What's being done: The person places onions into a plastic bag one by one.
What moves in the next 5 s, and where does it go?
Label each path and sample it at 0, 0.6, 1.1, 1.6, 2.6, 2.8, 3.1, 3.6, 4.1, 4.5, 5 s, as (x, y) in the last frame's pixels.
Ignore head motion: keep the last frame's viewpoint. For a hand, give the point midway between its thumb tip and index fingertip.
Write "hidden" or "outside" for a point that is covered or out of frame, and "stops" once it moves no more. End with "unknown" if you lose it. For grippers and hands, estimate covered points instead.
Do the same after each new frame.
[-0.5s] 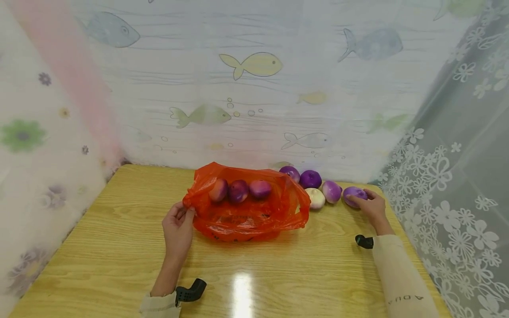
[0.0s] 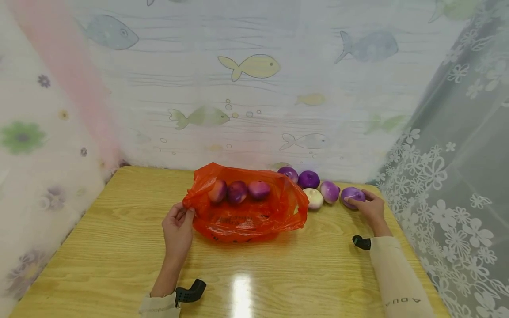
light purple onion: (352, 198) (351, 197) (356, 185) (345, 183) (297, 199) (286, 199) (272, 200) (248, 203) (238, 197) (232, 190) (234, 180)
right hand: (353, 194) (350, 193) (355, 183) (343, 181) (295, 196) (285, 196) (271, 198) (246, 200) (235, 193) (229, 186) (232, 177)

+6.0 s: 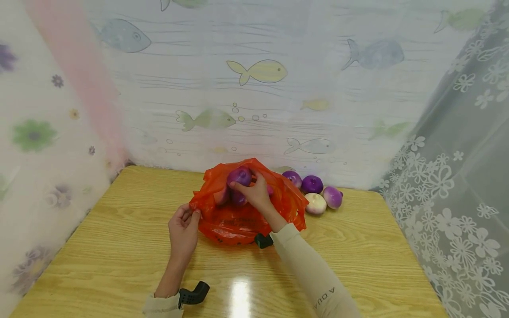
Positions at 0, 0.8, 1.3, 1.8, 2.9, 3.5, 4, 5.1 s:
right hand: (237, 174) (241, 178) (246, 183) (297, 177) (318, 201) (315, 202) (318, 201) (313, 200)

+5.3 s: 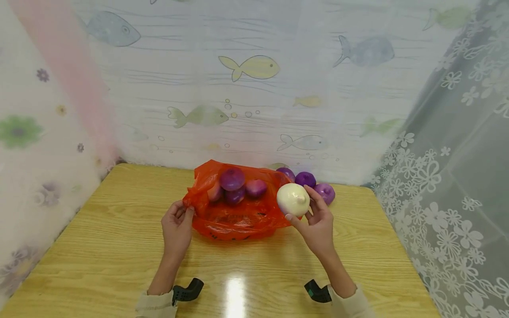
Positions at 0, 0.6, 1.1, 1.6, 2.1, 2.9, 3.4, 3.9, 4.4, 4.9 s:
white onion: (293, 201) (262, 209) (250, 204) (234, 203) (221, 205) (217, 214) (223, 214) stops
right hand: (294, 201) (263, 208) (249, 203) (233, 201) (219, 203) (219, 201) (233, 196) (286, 191) (322, 185) (323, 190)

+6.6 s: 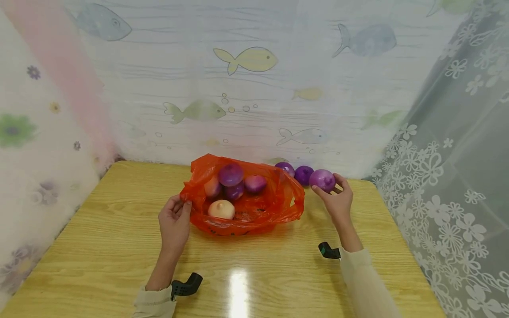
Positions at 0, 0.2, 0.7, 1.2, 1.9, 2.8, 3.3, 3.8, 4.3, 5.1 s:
pinkish purple onion: (322, 181) (319, 180) (297, 183) (259, 198) (250, 198) (249, 202) (249, 197) (249, 199) (249, 204) (250, 207)
right hand: (321, 179) (318, 178) (295, 184) (260, 199) (246, 198) (245, 199) (246, 195) (246, 196) (247, 196) (258, 185)

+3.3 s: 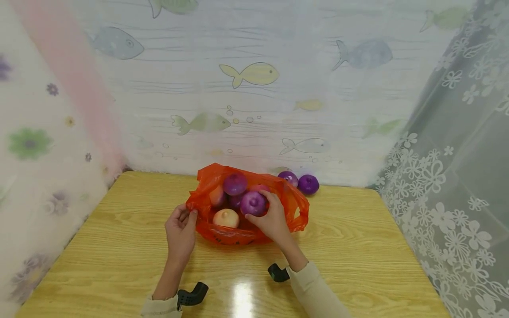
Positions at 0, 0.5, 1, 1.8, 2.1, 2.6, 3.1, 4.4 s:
pinkish purple onion: (254, 204) (253, 206) (253, 212) stops
right hand: (250, 203) (250, 204) (251, 204) (262, 192) (280, 187) (309, 176) (310, 178) (307, 183)

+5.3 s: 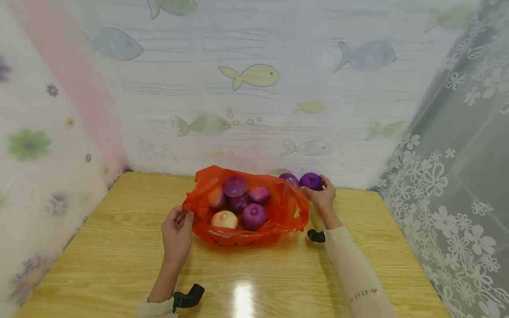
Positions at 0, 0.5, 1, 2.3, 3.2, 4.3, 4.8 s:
dark purple onion: (310, 183) (311, 174) (309, 172) (265, 203) (243, 214) (236, 203) (226, 205)
right hand: (309, 181) (312, 173) (310, 170) (265, 200) (243, 209) (236, 199) (226, 200)

